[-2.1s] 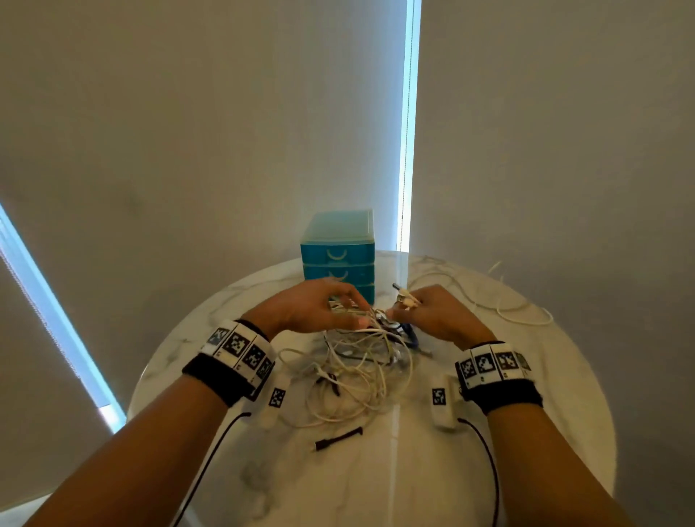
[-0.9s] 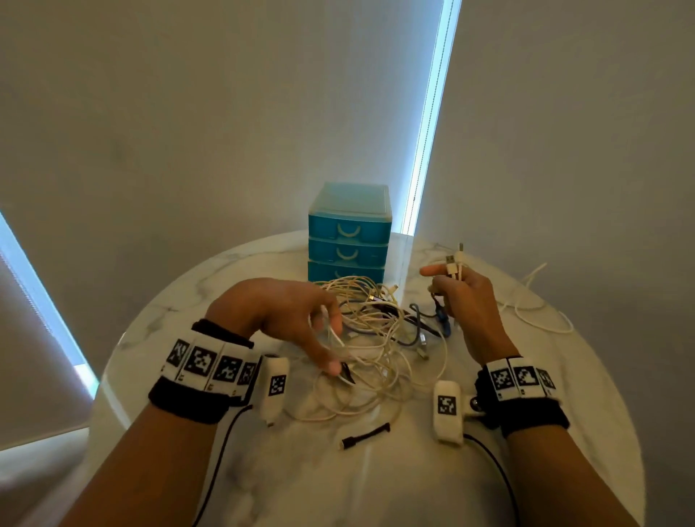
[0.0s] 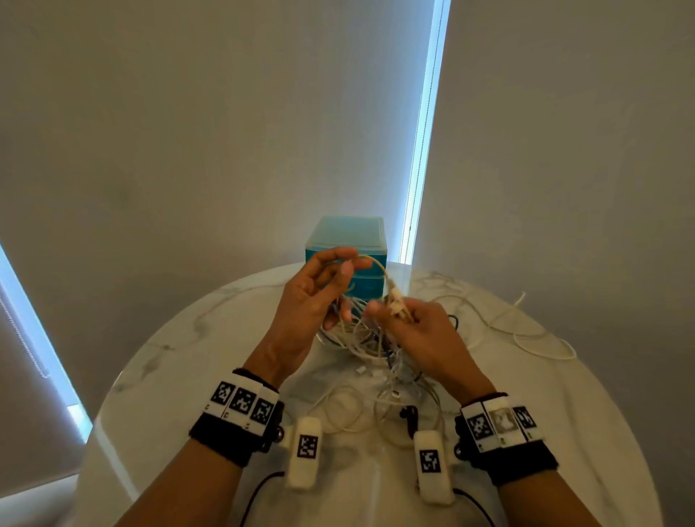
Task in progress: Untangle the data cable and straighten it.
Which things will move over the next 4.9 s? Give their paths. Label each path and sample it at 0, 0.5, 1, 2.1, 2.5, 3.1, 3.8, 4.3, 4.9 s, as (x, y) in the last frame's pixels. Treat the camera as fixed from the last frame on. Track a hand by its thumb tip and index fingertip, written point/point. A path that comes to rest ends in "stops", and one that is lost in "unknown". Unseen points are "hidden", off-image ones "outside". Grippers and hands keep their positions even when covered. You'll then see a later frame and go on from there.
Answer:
bunch of white USB cables: (400, 305) (467, 275) (445, 281) (488, 288) (486, 293) (469, 286) (477, 277) (483, 270) (451, 272)
tangle of white cables: (369, 342) (387, 336) (378, 336) (383, 342) (388, 341) (375, 347) (373, 356) (390, 357) (390, 357)
white data cable: (371, 260) (380, 258) (338, 234) (411, 269) (422, 275) (333, 243) (296, 297) (242, 315) (390, 269)
left hand: (343, 268)/(350, 258) (332, 287)/(335, 305) (278, 259)/(296, 288) (357, 333)/(354, 316) (364, 358)/(385, 312) (249, 251)/(259, 249) (254, 256)/(240, 233) (189, 242)/(176, 225) (399, 268)/(394, 259)
right hand: (374, 302)/(371, 319) (453, 257)/(437, 266) (420, 267)/(414, 264) (456, 262)/(448, 262) (452, 269)/(442, 266) (441, 294)/(443, 279) (427, 293)/(408, 310) (476, 277)/(454, 285) (430, 263)/(406, 286)

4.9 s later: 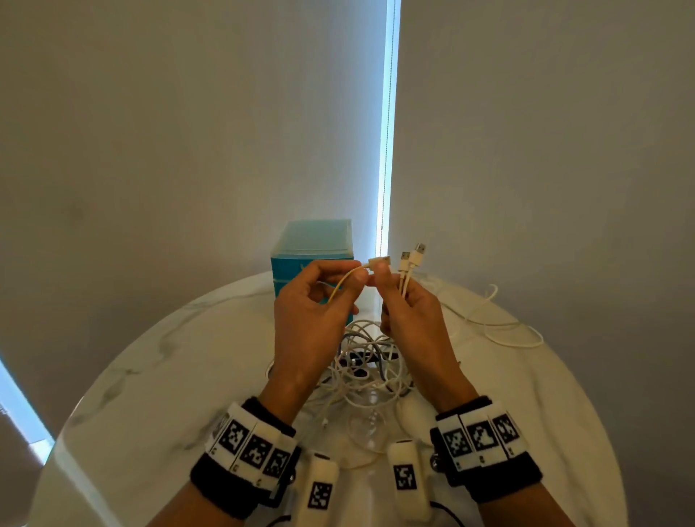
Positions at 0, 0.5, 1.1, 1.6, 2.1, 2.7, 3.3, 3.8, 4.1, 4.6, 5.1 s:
bunch of white USB cables: (407, 272) (497, 281) (387, 283) (459, 273) (376, 290) (527, 266) (443, 276) (415, 277) (412, 272) (571, 285) (473, 226)
tangle of white cables: (364, 364) (379, 365) (334, 360) (342, 356) (327, 365) (359, 348) (368, 342) (372, 348) stops
white data cable: (347, 274) (438, 321) (328, 289) (366, 256) (333, 237) (439, 265) (374, 235) (349, 209) (363, 206) (472, 339) (444, 323)
left hand: (357, 272)/(351, 263) (396, 337)/(390, 357) (313, 274)/(319, 291) (312, 287)/(320, 289) (310, 267)/(317, 258) (325, 336)/(334, 324) (375, 263)/(370, 265) (321, 173)/(314, 186) (379, 227)/(369, 240) (305, 221)/(309, 240) (423, 334)/(421, 306)
right hand: (386, 265)/(365, 289) (506, 262)/(484, 269) (344, 304)/(347, 311) (413, 269)/(428, 269) (344, 304)/(344, 305) (523, 244)/(497, 237) (400, 270)/(400, 261) (374, 287)/(381, 284) (367, 279)/(365, 281) (516, 267)/(553, 289) (458, 230)/(448, 230)

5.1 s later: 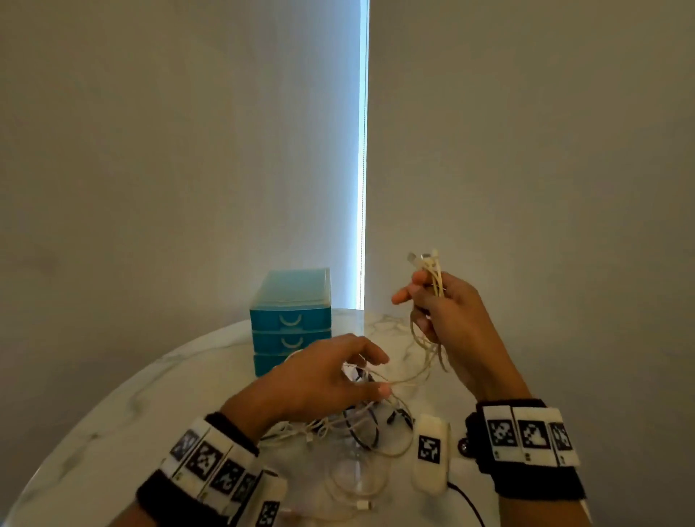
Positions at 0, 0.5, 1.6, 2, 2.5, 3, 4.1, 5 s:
bunch of white USB cables: (434, 283) (430, 285) (363, 297) (365, 304) (398, 235) (363, 265) (402, 297) (326, 338)
white data cable: (413, 375) (370, 360) hidden hidden hidden hidden hidden hidden
left hand: (392, 388)/(391, 359) (341, 345)/(342, 341) (363, 271)/(365, 259) (358, 287)/(359, 274) (348, 213)/(389, 217) (327, 227)/(335, 232) (281, 187)/(265, 221) (313, 295)/(330, 297)
right hand: (421, 286)/(413, 286) (419, 300)/(426, 294) (359, 304)/(361, 326) (372, 307)/(370, 330) (405, 243)/(398, 270) (371, 274)/(365, 294) (524, 295)/(535, 295) (325, 320)/(320, 352)

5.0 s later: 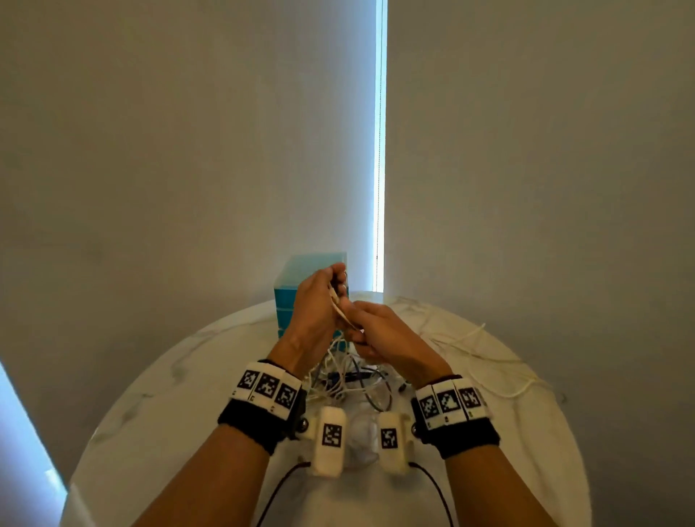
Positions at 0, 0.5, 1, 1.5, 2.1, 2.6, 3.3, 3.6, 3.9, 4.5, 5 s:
bunch of white USB cables: (344, 312) (334, 341) (331, 345) (342, 336) (354, 349) (406, 345) (426, 344) (428, 336) (403, 348) (421, 319) (448, 317)
tangle of white cables: (345, 375) (345, 375) (345, 375) (345, 375) (345, 375) (327, 371) (359, 364) stops
dark multi-head charging cable: (361, 378) (361, 378) (361, 378) (361, 378) (361, 378) (361, 378) (371, 367) (386, 310) (343, 223) (430, 249) (409, 275)
left hand: (332, 274)/(347, 275) (320, 307)/(346, 330) (317, 318)/(334, 336) (322, 325)/(332, 332) (334, 345)/(339, 329) (309, 386)/(310, 382) (391, 332)/(375, 336) (380, 260)/(375, 271) (329, 138)/(328, 127) (393, 222)/(412, 241) (369, 256)/(370, 270)
right hand: (343, 295)/(339, 324) (342, 336)/(341, 351) (331, 348)/(330, 364) (342, 339)/(338, 360) (349, 351)/(338, 362) (396, 345)/(391, 364) (407, 349)/(402, 362) (415, 336)/(402, 345) (386, 352)/(379, 365) (392, 297)/(388, 316) (435, 292)/(419, 316)

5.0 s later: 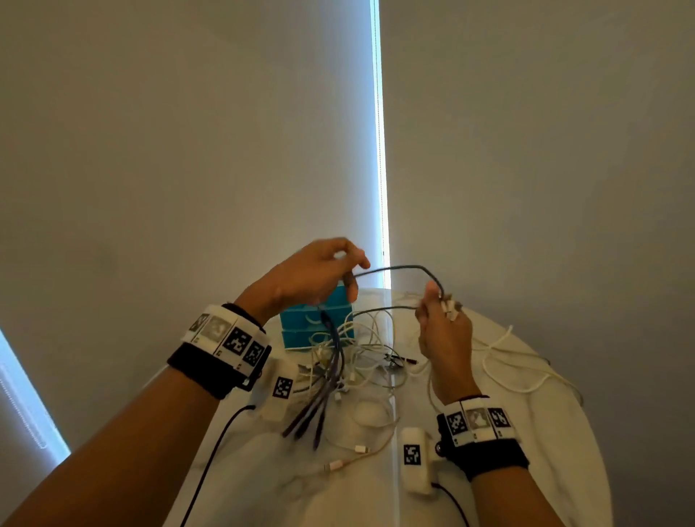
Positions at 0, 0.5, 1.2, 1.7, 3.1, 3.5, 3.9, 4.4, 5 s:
bunch of white USB cables: (451, 310) (416, 308) (367, 334) (412, 315) (460, 302) (408, 308) (432, 311) (451, 307) (412, 305)
dark multi-head charging cable: (402, 267) (404, 270) (263, 167) (372, 280) (424, 315) (369, 315) (343, 365) (380, 371) (329, 442)
left hand: (363, 250)/(366, 265) (347, 261)/(355, 277) (326, 203)/(357, 214) (330, 317)/(328, 279) (328, 341)/(319, 309) (342, 283)/(349, 302) (311, 262)/(323, 252) (356, 329)/(363, 320) (307, 226)/(331, 249)
right hand: (436, 284)/(420, 310) (384, 301)/(382, 308) (332, 326)/(331, 319) (398, 293)/(380, 305) (455, 273)/(429, 273) (386, 290)/(376, 283) (406, 292)/(391, 307) (444, 281)/(417, 300) (388, 284)/(369, 305)

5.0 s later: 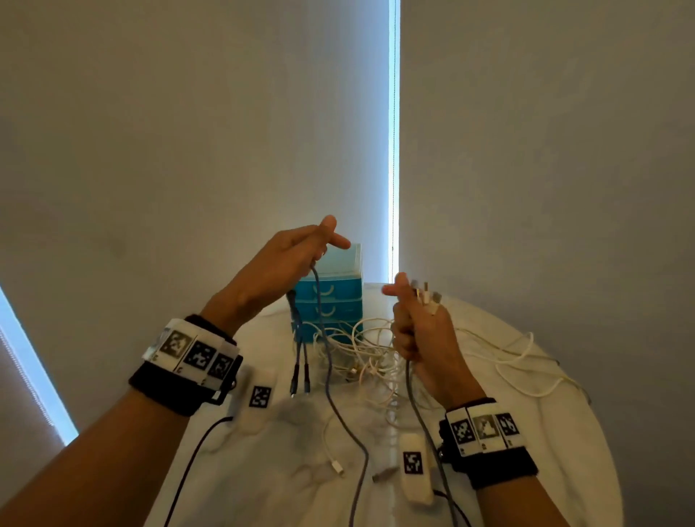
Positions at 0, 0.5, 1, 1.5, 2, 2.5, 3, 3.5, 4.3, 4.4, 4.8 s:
bunch of white USB cables: (428, 301) (445, 294) (457, 304) (526, 312) (521, 302) (422, 305) (377, 325) (366, 333) (359, 339) (361, 335) (363, 304)
dark multi-head charging cable: (353, 435) (360, 324) (387, 384) (401, 359) (454, 353) (518, 347) (494, 355) (482, 360) (482, 361) (495, 361) (376, 298)
left hand: (326, 218)/(348, 242) (356, 182)/(385, 200) (367, 252)/(383, 278) (373, 376)/(355, 377) (391, 293)/(389, 308) (387, 277)/(393, 266) (373, 326)/(372, 322) (355, 333)/(358, 322) (336, 322)/(336, 314) (331, 318)/(330, 312) (295, 296)/(294, 292)
right hand: (405, 279)/(385, 299) (430, 276)/(403, 287) (439, 285)/(423, 312) (486, 282)/(496, 322) (498, 273)/(484, 304) (401, 309)/(420, 295) (356, 354)/(374, 306) (356, 349)/(361, 333) (362, 344)/(377, 334) (373, 341)/(385, 336) (423, 303)/(443, 306)

